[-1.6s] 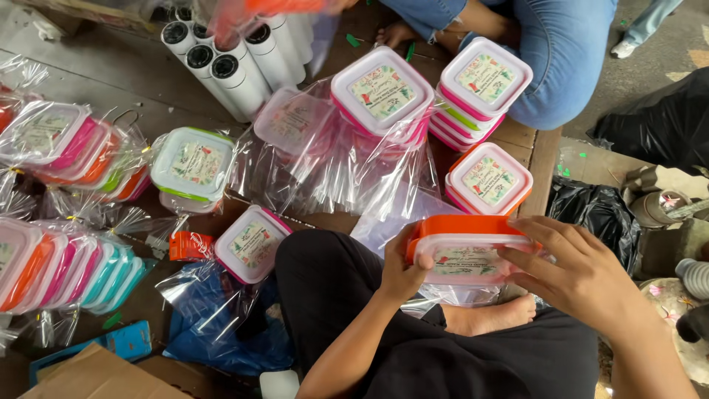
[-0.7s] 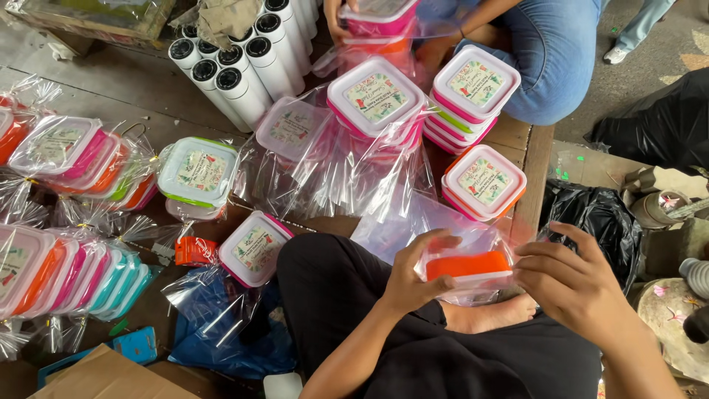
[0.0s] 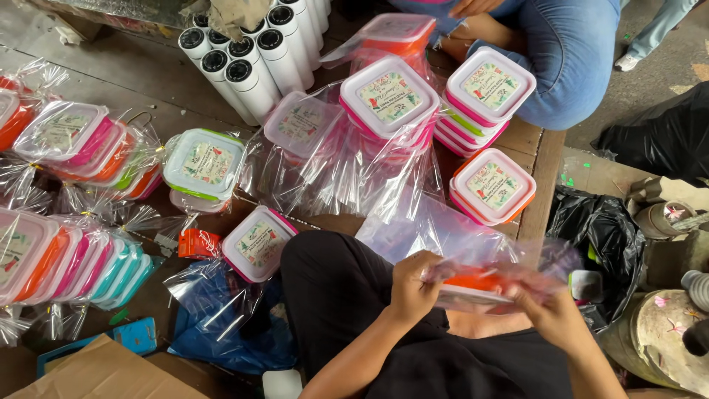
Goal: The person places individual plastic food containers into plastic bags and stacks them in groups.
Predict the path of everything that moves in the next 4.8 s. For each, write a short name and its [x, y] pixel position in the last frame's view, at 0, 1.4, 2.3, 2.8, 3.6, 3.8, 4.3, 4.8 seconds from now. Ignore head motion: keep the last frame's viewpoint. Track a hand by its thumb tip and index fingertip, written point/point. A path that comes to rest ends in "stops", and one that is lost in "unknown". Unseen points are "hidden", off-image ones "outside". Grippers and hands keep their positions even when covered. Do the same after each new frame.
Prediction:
orange food container with labelled lid: [479, 288] [492, 310] [191, 121] [305, 108] [297, 117] stops
clear plastic bag: [493, 279] [493, 287] [185, 143] [301, 140] [286, 148] stops
left hand: [442, 268]/[451, 265] [455, 279]/[465, 271] [160, 192]/[160, 172] [290, 147]/[289, 140] [244, 276]/[230, 264] [264, 295]/[263, 286] [278, 296]/[260, 288] [259, 287]/[219, 300]
right hand: [508, 290]/[494, 270] [548, 270]/[534, 281] [582, 265]/[578, 276] [574, 272]/[569, 284] [459, 300]/[454, 305] [444, 315]/[439, 317] [457, 278]/[454, 278] [455, 277]/[451, 275]

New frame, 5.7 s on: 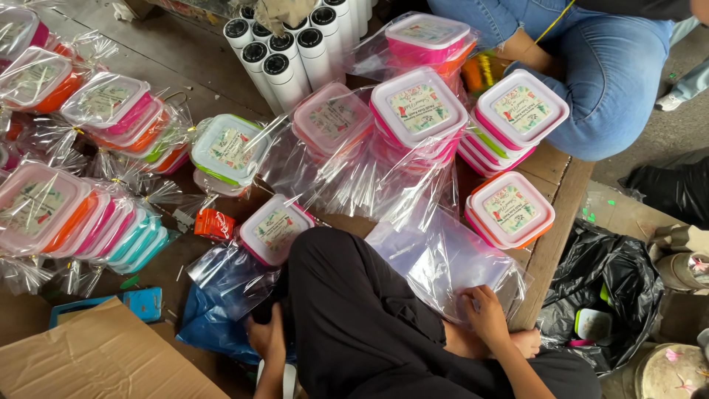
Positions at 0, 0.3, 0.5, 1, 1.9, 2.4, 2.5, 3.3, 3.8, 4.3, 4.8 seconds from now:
black smartphone: [264, 311] [261, 315] [273, 321] [270, 332] [254, 256] [270, 241] [270, 243] [276, 252] [275, 253] [272, 254] [272, 272]
left hand: [276, 304]/[252, 316] [283, 322]/[252, 327] [285, 333]/[267, 342] [295, 340]/[259, 337] [279, 260]/[237, 264] [279, 246]/[248, 245] [279, 245]/[243, 242] [278, 270]/[251, 243] [291, 267]/[248, 245] [284, 261]/[242, 250] [434, 287]/[444, 277]
right hand: [464, 297]/[458, 295] [460, 302]/[457, 294] [431, 293]/[420, 266] [439, 298]/[437, 267] [449, 316]/[449, 286] [450, 315]/[449, 287] [450, 315]/[449, 287] [447, 315]/[449, 286] [446, 315]/[449, 287] [479, 312]/[487, 307] [456, 324]/[468, 298]

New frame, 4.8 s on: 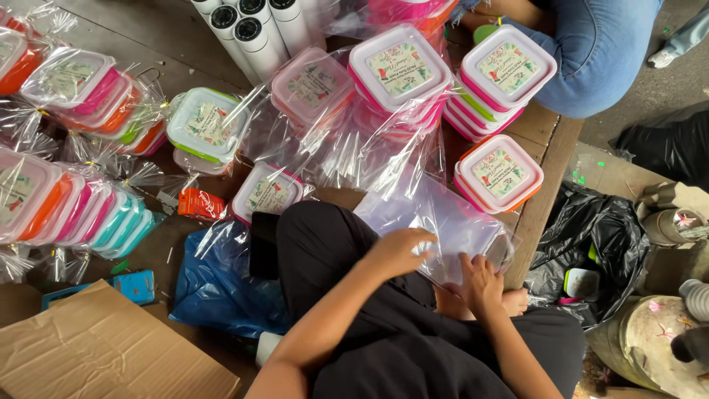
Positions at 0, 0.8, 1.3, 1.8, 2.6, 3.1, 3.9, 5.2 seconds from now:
clear plastic bag: hidden [459, 242] [460, 235] [498, 252] [464, 247] [458, 268] [456, 269] [451, 245]
left hand: [425, 252]/[434, 241] [439, 282]/[452, 237] [450, 269]/[442, 232] [447, 268]/[434, 229] [432, 215]/[395, 195] [430, 241]/[389, 216] [459, 245]/[449, 231] [443, 226]/[439, 218]
right hand: [449, 288]/[460, 262] [457, 265]/[487, 251] [462, 263]/[478, 240] [548, 262]/[562, 250] [487, 317]/[480, 284] [469, 341]/[458, 312] [473, 265]/[492, 226] [498, 183]/[535, 163]

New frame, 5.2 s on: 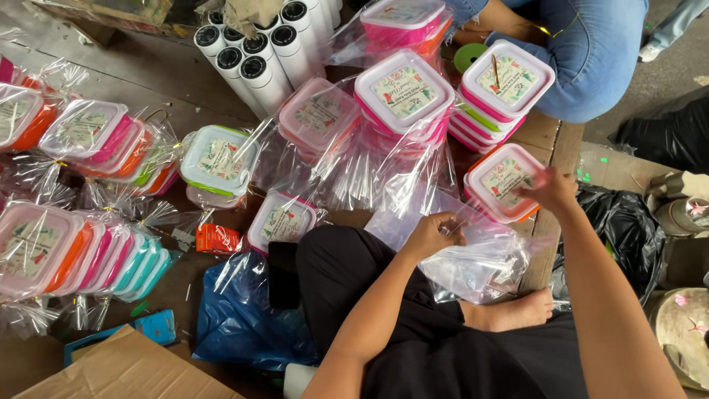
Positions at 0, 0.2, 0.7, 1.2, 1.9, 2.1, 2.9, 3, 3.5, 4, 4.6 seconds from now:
orange food container with labelled lid: [506, 183] [515, 187] [688, 210] [574, 227] [586, 237] [582, 243] [543, 255] [553, 249] [584, 245] [614, 253] [596, 280]
clear plastic bag: [476, 257] [485, 257] [503, 260] [504, 264] [497, 265] [496, 264] [488, 277] [490, 273] [512, 272] [524, 274] [566, 298]
left hand: [466, 238]/[461, 230] [467, 234]/[471, 216] [486, 255]/[487, 219] [483, 257]/[486, 224] [477, 248]/[485, 223] [476, 252]/[485, 223] [490, 271]/[488, 232] [494, 273]/[493, 233] [517, 276]/[519, 227] [530, 282]/[534, 227] [556, 283]/[560, 228]
right hand: [513, 190]/[547, 167] [538, 188]/[560, 184] [697, 248]/outside [615, 256]/[646, 223] [646, 256]/[641, 224] [648, 261]/[630, 227] [600, 258]/[581, 232] [616, 257]/[588, 230] [651, 245]/[608, 229] [667, 264]/[691, 252] [639, 320]/[636, 283]

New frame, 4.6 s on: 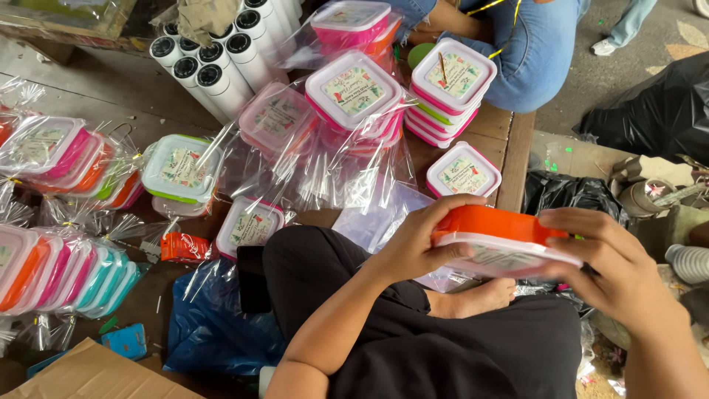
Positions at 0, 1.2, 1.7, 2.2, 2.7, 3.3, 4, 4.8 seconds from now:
orange food container with labelled lid: [504, 243] [486, 273] [499, 270] [482, 249] [477, 269] [146, 97] [265, 115] [265, 115]
clear plastic bag: [487, 264] [491, 273] [510, 275] [479, 276] [486, 248] [140, 129] [255, 147] [255, 147]
left hand: [472, 249]/[479, 200] [441, 268]/[424, 191] [472, 271]/[476, 243] [444, 255]/[438, 250] [439, 259]/[439, 240] [149, 173]/[151, 167] [249, 173]/[241, 186] [421, 267]/[413, 223]
right hand: [552, 279]/[546, 244] [567, 266]/[561, 260] [576, 267]/[577, 279] [499, 306]/[534, 222] [527, 244]/[528, 249] [552, 244]/[544, 239] [432, 269]/[424, 241] [429, 242]/[430, 247]

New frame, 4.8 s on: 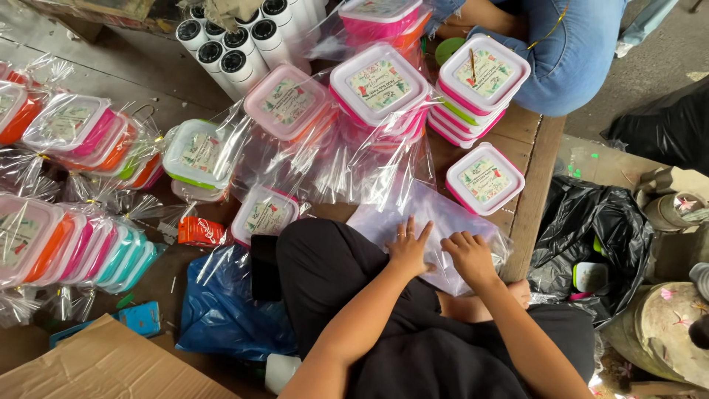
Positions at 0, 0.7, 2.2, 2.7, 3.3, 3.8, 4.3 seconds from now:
clear plastic bag: hidden hidden [455, 252] [457, 245] [523, 266] [459, 261] [459, 251]
left hand: [436, 269]/[431, 224] [428, 265]/[427, 233] [455, 278]/[460, 237] [446, 265]/[446, 229] [448, 239]/[451, 224] [450, 238]/[431, 244] [448, 231]/[429, 204]
right hand: [446, 244]/[447, 250] [459, 271]/[454, 267] [463, 247]/[466, 247] [503, 257]/[494, 260] [619, 255]/[604, 258] [519, 270]/[564, 251] [483, 230]/[486, 229]

